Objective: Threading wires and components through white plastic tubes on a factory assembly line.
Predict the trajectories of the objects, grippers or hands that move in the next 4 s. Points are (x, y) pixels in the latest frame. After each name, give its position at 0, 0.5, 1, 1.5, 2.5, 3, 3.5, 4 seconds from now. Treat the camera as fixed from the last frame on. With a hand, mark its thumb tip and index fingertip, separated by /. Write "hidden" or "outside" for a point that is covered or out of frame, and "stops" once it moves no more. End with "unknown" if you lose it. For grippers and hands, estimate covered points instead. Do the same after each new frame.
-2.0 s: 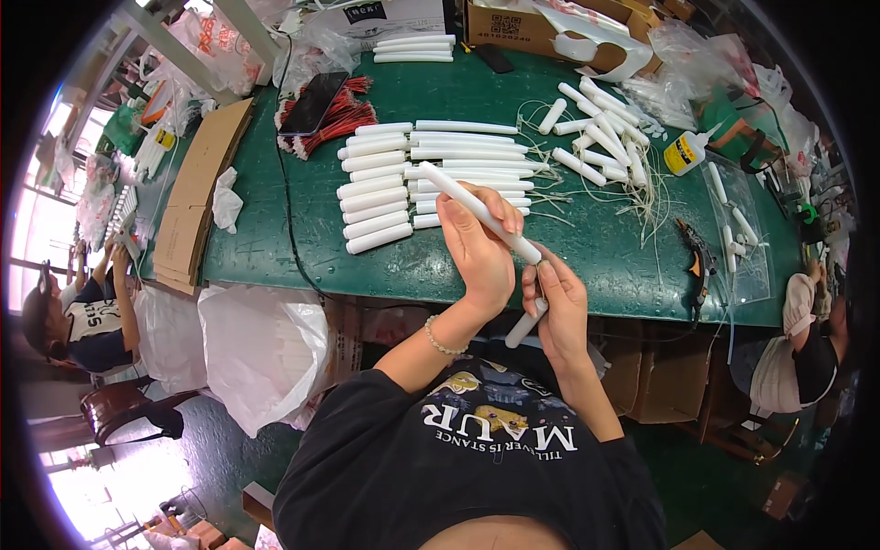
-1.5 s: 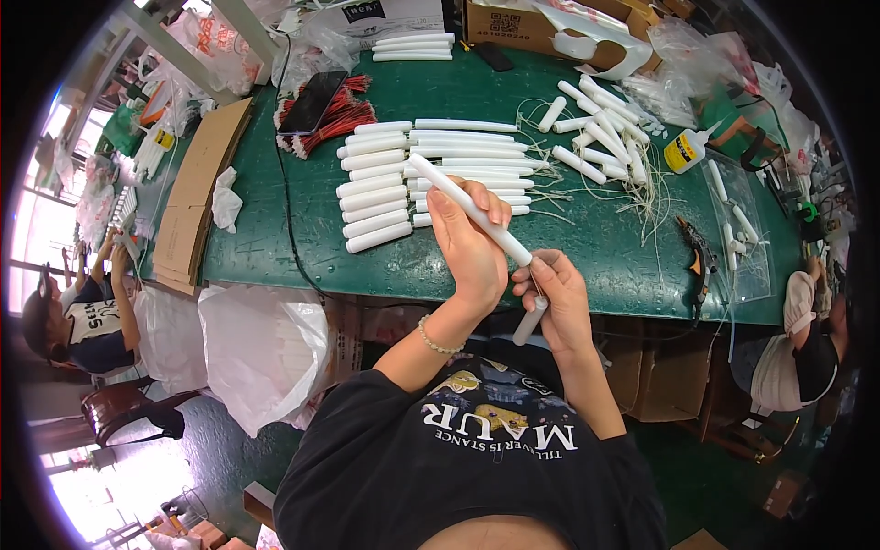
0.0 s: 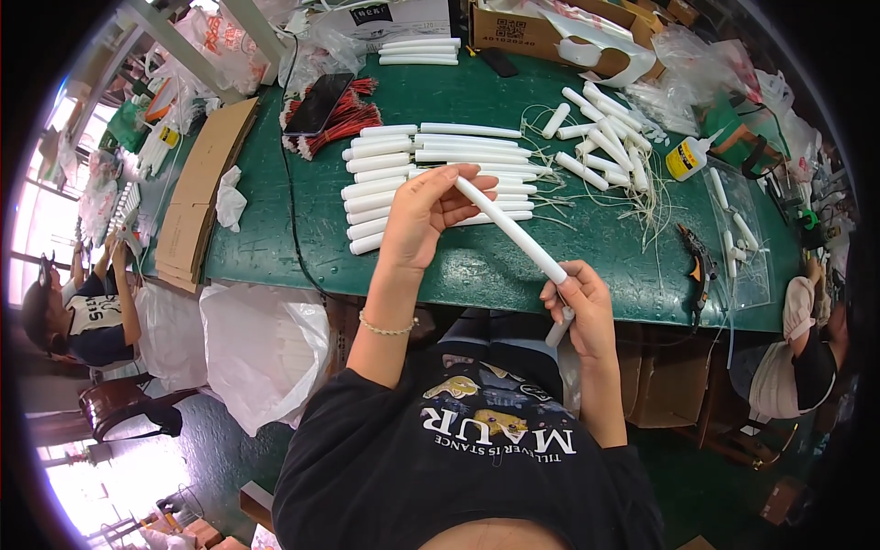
long white plastic tube: (510, 228) (518, 232) (453, 224) (300, 130) hidden hidden hidden hidden
short white tube with wires: (558, 329) (564, 332) (529, 310) (315, 163) hidden hidden hidden hidden
left hand: (449, 168)/(473, 169) (446, 173)/(465, 178) (355, 125)/(373, 122) (214, 14)/outside (570, 198)/(579, 184) (593, 211)/(619, 190) unknown
right hand: (562, 275)/(554, 269) (567, 279)/(560, 273) (512, 276)/(499, 256) (494, 270)/(481, 264) (571, 245)/(554, 249) (531, 235)/(535, 222) (511, 254)/(508, 248) (508, 261)/(504, 251)

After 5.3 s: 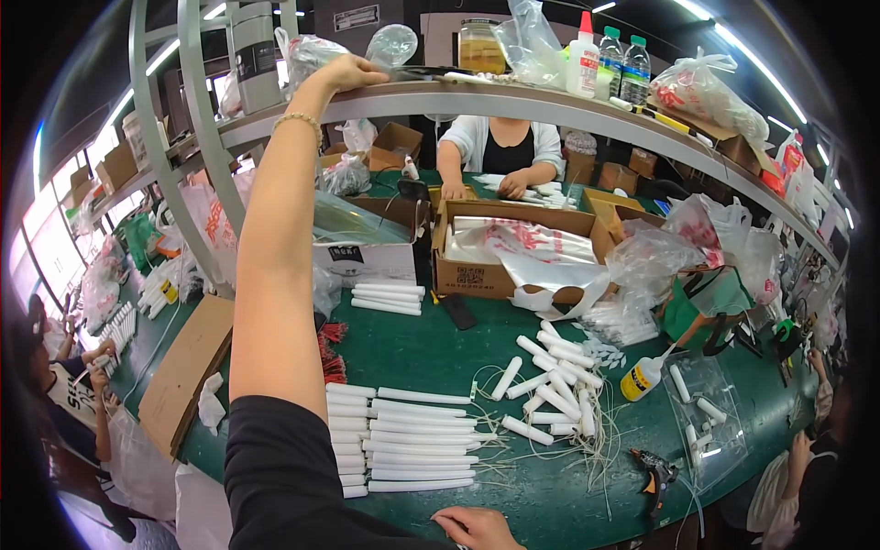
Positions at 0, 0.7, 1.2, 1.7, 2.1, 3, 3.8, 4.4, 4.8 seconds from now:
thin flexible threading strip: hidden hidden hidden hidden hidden hidden hidden (419, 71) (465, 50)
left hand: (384, 79)/(379, 74) (394, 77)/(390, 71) (405, 76)/(394, 72) (391, 111)/(367, 97) (367, 155)/(333, 151) (399, 79)/(391, 77) (384, 72)/(386, 76) (378, 70)/(381, 69) (371, 73)/(376, 65)
right hand: (441, 523)/(441, 517) (437, 520)/(434, 515) (446, 515)/(442, 509) (449, 512)/(444, 512) (449, 511)/(446, 511) (445, 516)/(441, 512) (491, 429)/(484, 417) (453, 88)/(454, 76) (522, 36)/(513, 18)

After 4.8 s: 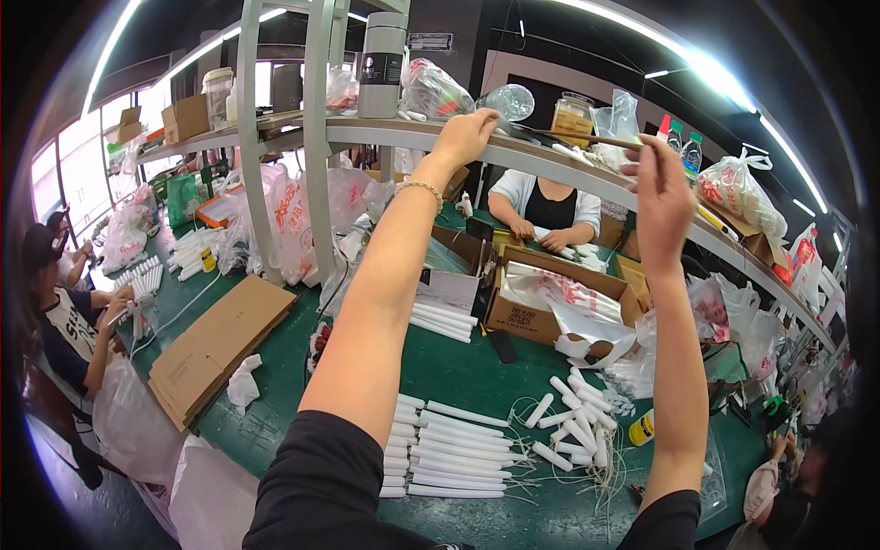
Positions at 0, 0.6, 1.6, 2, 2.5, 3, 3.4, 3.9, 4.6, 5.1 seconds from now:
thin flexible threading strip: (584, 137) (590, 144) hidden hidden hidden hidden hidden (589, 137) (634, 171) (658, 193)
small tapered white tube: hidden hidden hidden hidden (416, 378) (416, 378) (416, 378) (416, 378) (487, 379) (569, 264)
left hand: (491, 123)/(494, 116) (590, 146)/(586, 139) (576, 142)/(563, 151) (589, 133)/(578, 143) (597, 137)/(591, 144) (581, 134)/(577, 144) (580, 137)/(572, 148) (587, 144)/(574, 120) (476, 388)/(471, 374) (541, 266)/(535, 258)
right hand: (643, 155)/(638, 137) (598, 150)/(598, 144) (550, 125)/(566, 139) (560, 110)/(579, 128) (575, 112)/(592, 133) (561, 108)/(581, 130) (549, 112)/(575, 131) (610, 111)/(617, 114) (684, 165)/(684, 181) (696, 195)/(693, 203)

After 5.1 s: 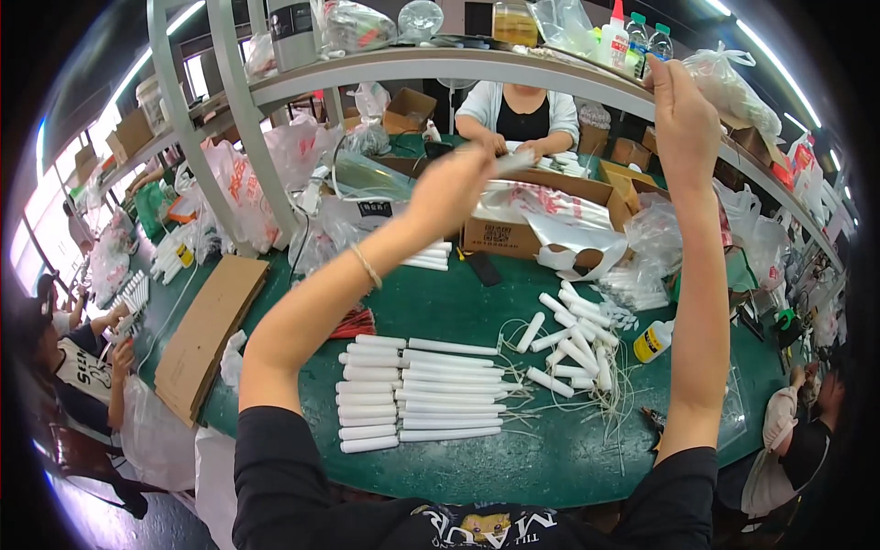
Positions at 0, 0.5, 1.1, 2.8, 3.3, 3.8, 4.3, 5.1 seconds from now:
thin flexible threading strip: (605, 67) (587, 61) (524, 46) hidden hidden hidden hidden hidden
short white tube with wires: (529, 331) (529, 331) (529, 331) (529, 331) (529, 331) (530, 321) (550, 325) (624, 338)
left hand: (488, 172)/(480, 166) (489, 44)/(488, 40) (497, 39)/(498, 29) (506, 200)/(511, 186) (503, 363)/(504, 355) (531, 343)/(510, 328) (522, 336)/(509, 323) (588, 369)/(602, 352)
right hand: (653, 64)/(654, 76) (635, 59)/(641, 72) (543, 37)/(557, 44) (638, 143)/(649, 120) (571, 410)/(574, 404) (571, 419)/(574, 414) (574, 415)/(575, 410) (607, 433)/(603, 406)

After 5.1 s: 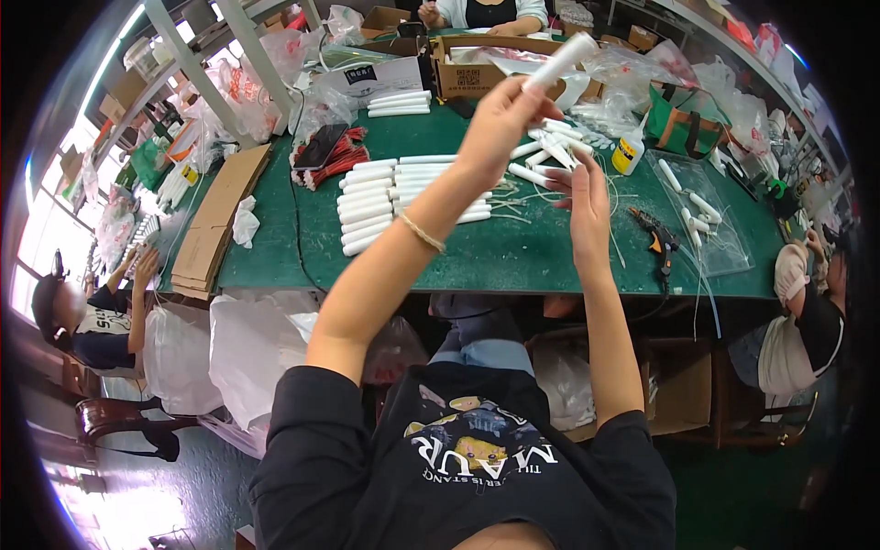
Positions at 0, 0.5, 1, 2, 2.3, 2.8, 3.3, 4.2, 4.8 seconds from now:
thin flexible threading strip: hidden hidden (579, 221) (579, 214) (567, 212) (525, 200) (524, 190) (528, 180) (530, 191)
short white tube with wires: (558, 65) (595, 272) (603, 268) (602, 258) (594, 259) (571, 274) (565, 252) (559, 237) (562, 246)
long white plastic tube: hidden hidden hidden hidden hidden hidden hidden (416, 103) (419, 55)
left hand: (531, 82)/(547, 84) (561, 262)/(571, 239) (517, 170)/(523, 170) (518, 164)/(515, 166) (509, 156)/(514, 166) (494, 137)/(500, 137) (470, 112)/(477, 117) (417, 111)/(415, 106) (417, 73)/(412, 59)
right hand: (582, 169)/(575, 155) (585, 233)/(569, 225) (586, 216)/(572, 209) (586, 208)/(570, 200) (575, 207)/(557, 200) (549, 227)/(532, 218) (553, 217)/(539, 217) (551, 198)/(542, 206) (555, 194)/(544, 198)

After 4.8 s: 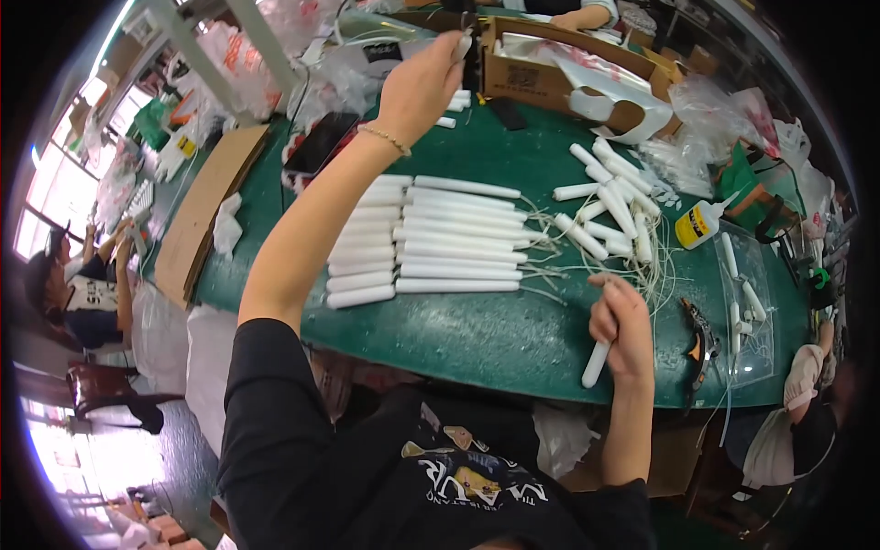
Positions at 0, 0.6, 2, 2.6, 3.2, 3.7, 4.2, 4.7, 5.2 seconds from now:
thin flexible threading strip: (581, 291) (582, 345) (508, 372) (515, 362) hidden hidden hidden hidden hidden
short white tube with wires: (597, 360) (569, 465) (533, 472) (532, 425) (520, 429) (511, 432) (514, 440) (507, 445) (502, 440)
long white plastic tube: (462, 45) (404, 302) (409, 317) (427, 312) (438, 315) (438, 315) (437, 315) (437, 318) (446, 322)
left hand: (456, 71)/(451, 49) (356, 292)/(354, 274) (358, 300)/(363, 283) (383, 291)/(386, 264) (382, 269)/(412, 236) (373, 263)/(409, 243) (372, 260)/(409, 245) (377, 260)/(411, 245) (377, 263)/(416, 252)
right hand: (608, 285)/(591, 283) (633, 416)/(605, 408) (574, 448)/(547, 445) (512, 372)/(505, 366) (499, 381)/(494, 353) (488, 385)/(486, 347) (485, 395)/(476, 402) (494, 385)/(466, 383) (491, 391)/(473, 359)

